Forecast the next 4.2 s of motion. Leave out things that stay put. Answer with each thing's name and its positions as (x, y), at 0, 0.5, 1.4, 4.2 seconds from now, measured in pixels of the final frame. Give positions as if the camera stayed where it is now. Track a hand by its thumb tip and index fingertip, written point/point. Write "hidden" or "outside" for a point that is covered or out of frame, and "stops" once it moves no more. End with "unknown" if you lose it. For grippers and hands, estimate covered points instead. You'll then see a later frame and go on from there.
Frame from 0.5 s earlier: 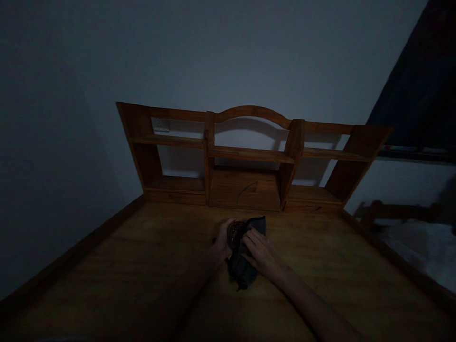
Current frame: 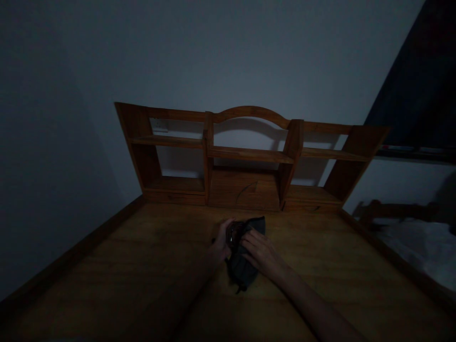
right hand: (241, 254)/(237, 245) (242, 253)/(237, 245) (241, 249)/(235, 228) (244, 247)/(235, 233)

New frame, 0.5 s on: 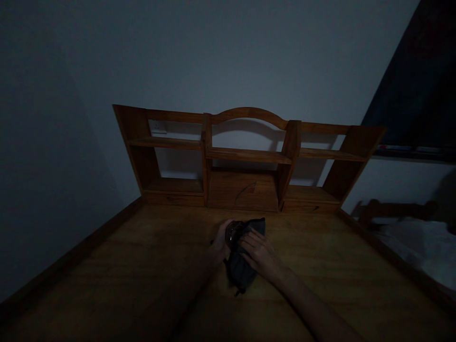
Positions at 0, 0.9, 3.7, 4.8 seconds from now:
right hand: (241, 254)/(236, 246) (240, 250)/(234, 229) (243, 248)/(234, 234) (243, 248)/(237, 230)

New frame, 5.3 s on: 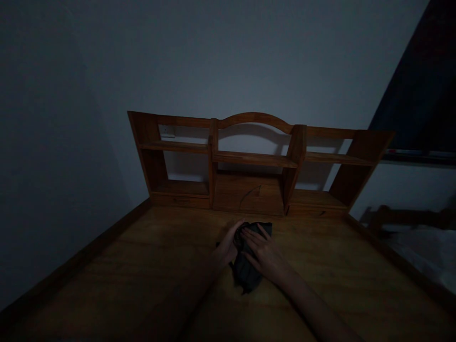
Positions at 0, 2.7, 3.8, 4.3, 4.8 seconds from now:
round brown glass ashtray: (240, 237) (246, 232) (249, 227) (255, 226) (253, 227)
gray and yellow cloth: (247, 264) (251, 262) (251, 259) (257, 257) (258, 260)
right hand: (246, 253)/(240, 235) (251, 240)/(251, 235) (256, 237)/(256, 229) (261, 235)/(261, 228) (259, 237)/(261, 229)

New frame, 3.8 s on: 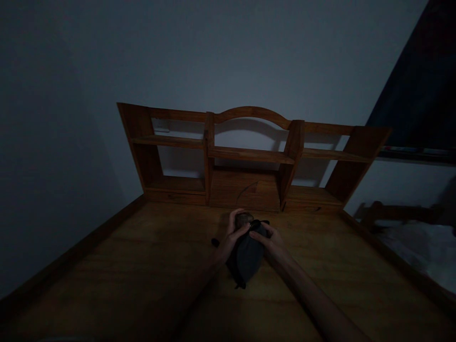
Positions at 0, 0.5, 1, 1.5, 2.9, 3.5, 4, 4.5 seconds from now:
left hand: (248, 223)/(245, 212) (243, 216)/(254, 216) (247, 221)/(250, 217) (251, 226)/(249, 211) (239, 214)/(247, 216) (243, 221)/(247, 217) (243, 219)/(246, 217) (236, 220)/(240, 215)
right hand: (251, 234)/(251, 226) (257, 232)/(257, 224) (255, 234)/(257, 225) (254, 234)/(256, 225) (247, 242)/(243, 229) (246, 246)/(238, 235) (247, 243)/(242, 235) (246, 247)/(239, 226)

